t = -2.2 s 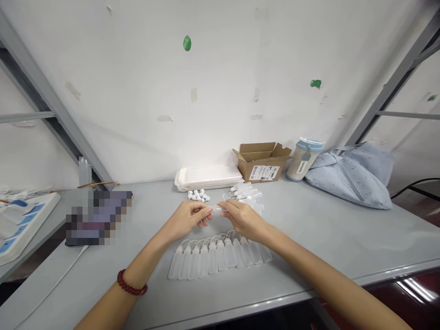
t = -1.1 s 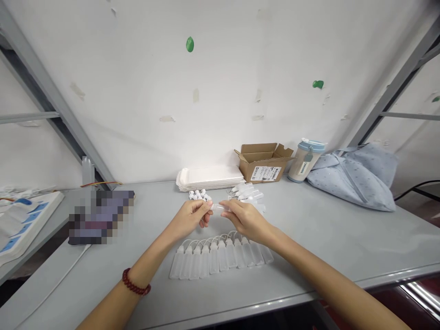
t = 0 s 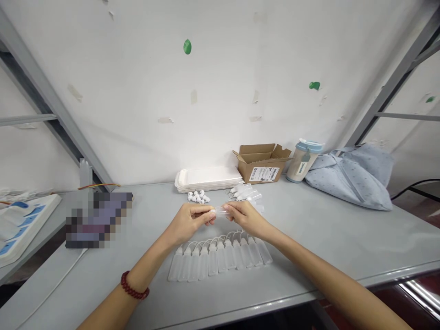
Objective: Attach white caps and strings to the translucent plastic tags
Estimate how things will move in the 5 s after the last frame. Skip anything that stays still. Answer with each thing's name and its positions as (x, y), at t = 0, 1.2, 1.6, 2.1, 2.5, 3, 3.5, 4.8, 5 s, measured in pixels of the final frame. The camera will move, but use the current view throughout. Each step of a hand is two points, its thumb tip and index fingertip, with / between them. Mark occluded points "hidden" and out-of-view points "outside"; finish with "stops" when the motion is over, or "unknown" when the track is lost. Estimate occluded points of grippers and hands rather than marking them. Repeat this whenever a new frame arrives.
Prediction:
translucent plastic dropper bottle: (219, 212) (218, 215) (220, 214) (234, 197) (245, 188) stops
translucent plastic dropper bottle: (264, 252) (264, 252) (264, 252) (264, 252) (264, 252) (264, 252) (266, 252) (266, 251) (261, 240)
left hand: (216, 213)/(217, 224) (219, 209)/(208, 226) (218, 213)/(214, 226) (204, 211)/(209, 203) (200, 209)/(205, 208) (200, 211)/(206, 212) (202, 212)/(207, 215) (207, 210)/(203, 207) (208, 210)/(203, 206)
right hand: (224, 204)/(232, 220) (219, 217)/(219, 214) (220, 212)/(225, 225) (233, 196)/(233, 202) (242, 190)/(239, 187) (246, 219)/(252, 224) (258, 248)/(269, 246) (260, 249)/(270, 245) (256, 238)/(263, 236)

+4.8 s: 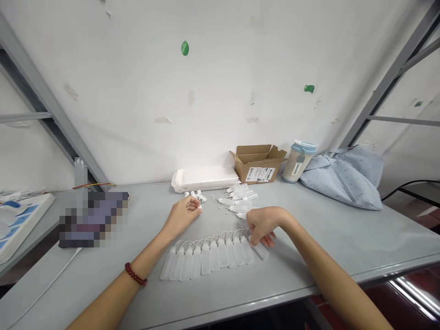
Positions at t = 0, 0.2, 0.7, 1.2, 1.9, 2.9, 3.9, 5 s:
translucent plastic dropper bottle: (260, 248) (255, 238) (226, 213) (217, 219) (218, 220) (219, 209) (218, 213) (213, 207)
small white cap: (199, 207) (200, 206) (210, 211) (211, 211) (215, 208) (209, 204) (209, 210) hidden
left hand: (203, 209)/(199, 206) (204, 209)/(199, 206) (213, 213)/(209, 208) (213, 210)/(210, 209) (215, 208)/(213, 205) (209, 205)/(198, 199) (214, 207)/(211, 216) (211, 203)/(208, 219)
right hand: (255, 248)/(265, 244) (251, 237)/(258, 235) (226, 216)/(227, 216) (218, 223)/(222, 224) (221, 228)/(224, 229) (220, 202)/(219, 205) (220, 203)/(220, 208) (217, 206)/(220, 215)

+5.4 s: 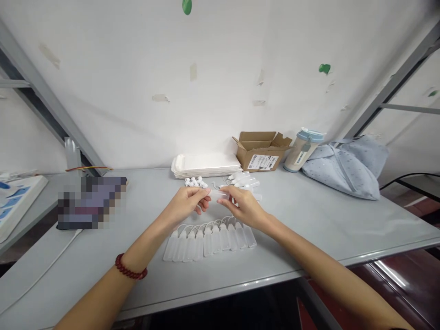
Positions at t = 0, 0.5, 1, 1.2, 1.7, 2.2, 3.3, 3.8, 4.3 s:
translucent plastic dropper bottle: (217, 195) (219, 195) (219, 194) (219, 194) (220, 195) (219, 195) (220, 196) (222, 201) (239, 177)
small white cap: hidden hidden hidden hidden hidden hidden hidden (215, 200) (230, 173)
left hand: (213, 188)/(211, 202) (214, 193)/(214, 204) (214, 189)/(212, 205) (214, 190)/(210, 206) (218, 193)/(212, 207) (214, 190)/(211, 205) (219, 192)/(216, 209) (220, 202)/(215, 216) (197, 188)/(198, 190)
right hand: (219, 200)/(218, 194) (221, 199)/(219, 195) (222, 199)/(219, 190) (221, 199)/(218, 191) (223, 195)/(221, 198) (222, 194)/(221, 198) (224, 196)/(222, 196) (222, 192)/(236, 208) (236, 174)/(239, 188)

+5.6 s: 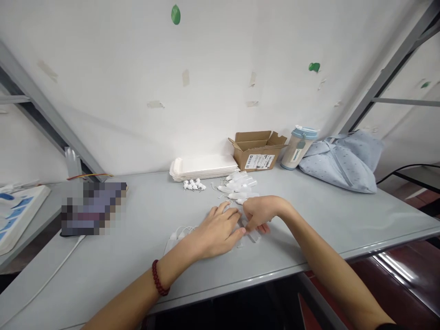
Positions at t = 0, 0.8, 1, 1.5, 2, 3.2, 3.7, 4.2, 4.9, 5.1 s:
translucent plastic dropper bottle: (252, 233) (222, 200) (219, 202) (219, 200) (220, 198) (219, 193) (220, 193) (217, 197) stops
left hand: (244, 229)/(247, 222) (215, 198)/(220, 196) (214, 197)/(217, 190) (210, 199)/(223, 193) (209, 199)/(221, 190) (194, 192)/(199, 188) (203, 199)/(209, 190) (211, 200)/(214, 194) (204, 201)/(208, 200) (206, 194)/(204, 191)
right hand: (248, 234)/(262, 232) (219, 207)/(226, 203) (216, 208)/(224, 205) (217, 207)/(228, 203) (216, 202)/(224, 200) (218, 199)/(217, 190) (221, 199)/(217, 190) (222, 202)/(219, 193) stops

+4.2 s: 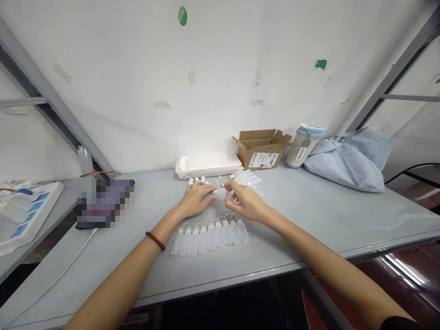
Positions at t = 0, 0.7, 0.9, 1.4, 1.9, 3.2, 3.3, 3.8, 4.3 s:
left hand: (216, 197)/(219, 192) (210, 198)/(213, 197) (211, 191)/(209, 189) (217, 194)/(217, 194) (218, 194)/(216, 191) (218, 190)/(214, 207) (218, 190)/(214, 207) (222, 199)/(220, 196) (220, 189)/(219, 202)

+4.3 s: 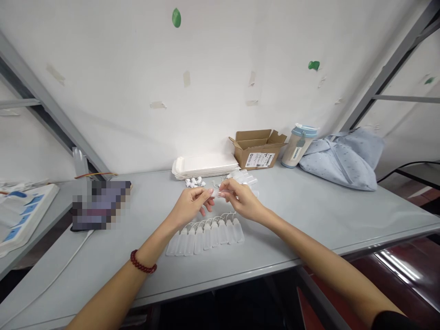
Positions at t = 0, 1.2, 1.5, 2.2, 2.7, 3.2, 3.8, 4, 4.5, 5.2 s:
translucent plastic dropper bottle: (219, 193) (219, 193) (220, 193) (220, 190) (218, 192) (231, 176) (236, 174) stops
small white cap: (212, 193) (210, 192) (210, 192) (211, 192) (212, 192) (222, 173) (228, 175) (229, 176) hidden hidden
left hand: (215, 189)/(215, 202) (213, 187)/(215, 203) (215, 188)/(216, 204) (213, 187)/(212, 204) (216, 193)/(217, 197) (191, 185)/(194, 186) (194, 193)/(200, 192) (193, 193)/(200, 193) (190, 194)/(198, 192) (196, 193)/(200, 191)
right hand: (222, 193)/(222, 192) (217, 196)/(220, 189) (219, 195)/(220, 192) (220, 193)/(218, 189) (220, 189)/(220, 194) (232, 176)/(227, 172) (240, 175)/(235, 171) (240, 178)/(235, 175) (232, 201)/(242, 211) (237, 225)/(251, 225)

